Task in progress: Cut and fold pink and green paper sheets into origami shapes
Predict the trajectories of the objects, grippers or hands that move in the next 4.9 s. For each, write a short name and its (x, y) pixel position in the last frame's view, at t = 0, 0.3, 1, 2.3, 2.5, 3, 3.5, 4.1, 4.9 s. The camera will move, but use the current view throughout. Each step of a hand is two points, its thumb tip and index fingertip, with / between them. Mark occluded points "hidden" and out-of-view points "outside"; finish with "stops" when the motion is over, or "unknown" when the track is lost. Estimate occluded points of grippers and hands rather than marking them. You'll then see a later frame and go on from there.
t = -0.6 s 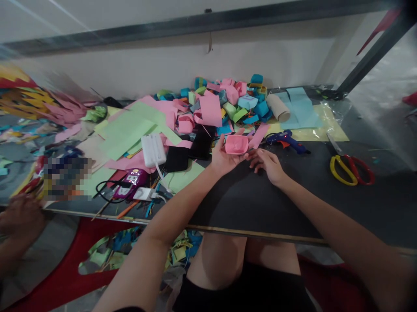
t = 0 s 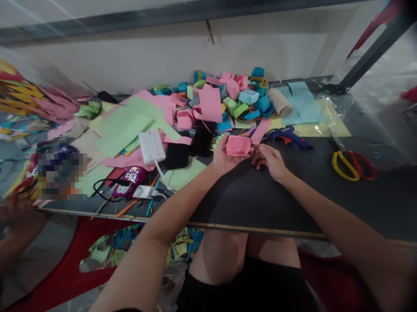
small pink origami box: (238, 146) (237, 144) (223, 138) (236, 147) (236, 145) (246, 154) stops
left hand: (227, 134)/(246, 132) (225, 132)/(244, 130) (210, 127)/(229, 120) (230, 133)/(242, 127) (236, 137)/(232, 131) (241, 142)/(237, 132) (199, 126)/(196, 115) (192, 127)/(191, 116) (245, 144)/(247, 135)
right hand: (258, 146)/(252, 151) (248, 158)/(254, 147) (270, 152)/(278, 150) (252, 161)/(254, 154) (244, 161)/(248, 146) (254, 155)/(249, 156) (263, 155)/(253, 148) (261, 155)/(252, 152) (253, 163)/(247, 157)

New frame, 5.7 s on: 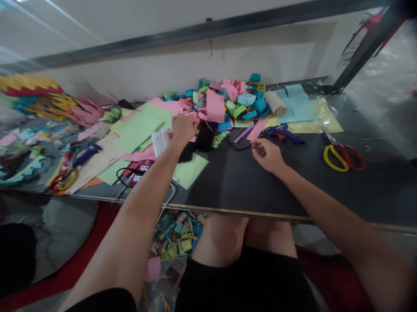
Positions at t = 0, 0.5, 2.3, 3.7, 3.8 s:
small pale green paper sheet: (189, 171) (189, 171) (243, 139) (245, 147) (243, 148)
left hand: (194, 125)/(194, 124) (199, 170)/(207, 153) (225, 124)/(244, 124) (231, 138)/(225, 151) (223, 131)/(221, 142)
right hand: (255, 150)/(250, 144) (255, 150)/(251, 145) (250, 144)/(255, 140) (257, 140)/(261, 150) (253, 144)/(259, 152)

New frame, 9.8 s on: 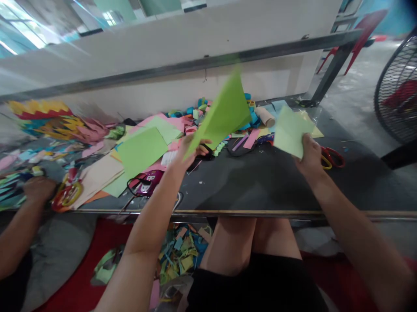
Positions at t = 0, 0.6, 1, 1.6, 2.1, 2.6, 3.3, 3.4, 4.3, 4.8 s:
small pale green paper sheet: (292, 132) (265, 157) (247, 175) (240, 182) (235, 178) (240, 174) stops
large bright green paper sheet: (223, 114) (248, 157) (241, 149) (238, 150) stops
left hand: (196, 121)/(199, 127) (226, 163)/(225, 161) (225, 159)/(225, 160) (235, 170)/(232, 160) (234, 186)/(237, 169) (240, 185)/(243, 168) (238, 186)/(243, 168) stops

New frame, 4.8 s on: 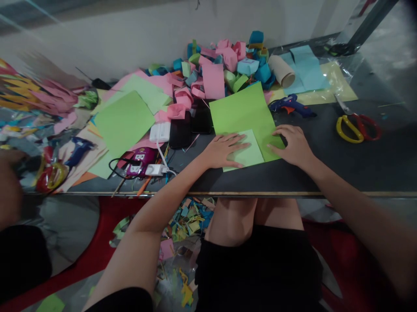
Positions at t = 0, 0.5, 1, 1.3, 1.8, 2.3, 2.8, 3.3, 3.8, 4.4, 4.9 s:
small pale green paper sheet: (243, 151) (243, 151) (243, 152) (243, 152) (241, 153) (234, 161) (231, 163) (228, 157) (229, 164) (229, 167) (229, 157)
large bright green paper sheet: (244, 123) (245, 123) (242, 122) (244, 123) (236, 123) (233, 126) (233, 127) (232, 127) (229, 123) (238, 146) (243, 127)
left hand: (243, 167)/(249, 144) (243, 168)/(249, 144) (243, 168)/(250, 145) (244, 168)/(249, 145) (244, 171)/(253, 145) (243, 172)/(245, 148) (240, 159)/(234, 150) (234, 143)/(228, 130) (246, 140)/(252, 131) (241, 122)/(240, 110) (247, 146)/(251, 136)
right hand: (269, 145)/(270, 136) (260, 141)/(277, 123) (260, 143)/(278, 121) (266, 138)/(276, 121) (265, 134)/(253, 135) (256, 151)/(242, 140) (256, 154)/(242, 142) (256, 155)/(241, 143) (255, 156)/(242, 145) (261, 169)/(246, 155) (254, 165)/(244, 150)

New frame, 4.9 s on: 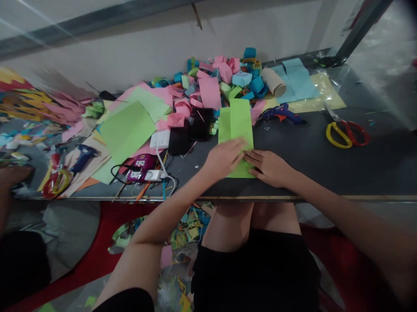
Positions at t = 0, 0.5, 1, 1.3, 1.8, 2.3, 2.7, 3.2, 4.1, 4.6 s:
small pale green paper sheet: (224, 163) (223, 152) (212, 159) (203, 160) (207, 170) (203, 168) (197, 165) (178, 153) (224, 153) (224, 154)
large bright green paper sheet: (237, 134) (237, 134) (237, 147) (229, 153) (230, 156) (249, 146) (261, 150) (227, 174) (245, 144) (248, 139)
left hand: (241, 152)/(245, 142) (247, 183)/(247, 170) (222, 204)/(226, 191) (208, 203)/(213, 194) (213, 212)/(223, 202) (243, 156)/(245, 153) (254, 164)/(257, 160) (204, 215)/(236, 215) (229, 180)/(234, 175) (241, 194)/(240, 181)
right hand: (248, 170)/(239, 155) (247, 160)/(239, 144) (254, 166)/(246, 150) (270, 153)/(268, 138) (249, 175)/(237, 164) (254, 147)/(240, 147) (260, 149)/(245, 147) (275, 124)/(259, 120) (268, 146)/(257, 135) (251, 189)/(235, 177)

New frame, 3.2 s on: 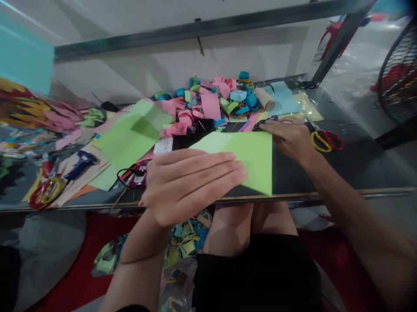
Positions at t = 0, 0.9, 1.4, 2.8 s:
small pale green paper sheet: (212, 142) (225, 158) (225, 158) (221, 161)
large bright green paper sheet: (246, 156) (244, 149) (246, 145) (246, 152)
left hand: (230, 186)/(254, 184) (231, 182)/(235, 178) (243, 194)/(241, 182) (230, 201)/(235, 183)
right hand: (270, 130)/(257, 127) (264, 151)/(254, 142) (251, 190)/(236, 179) (276, 151)/(275, 147)

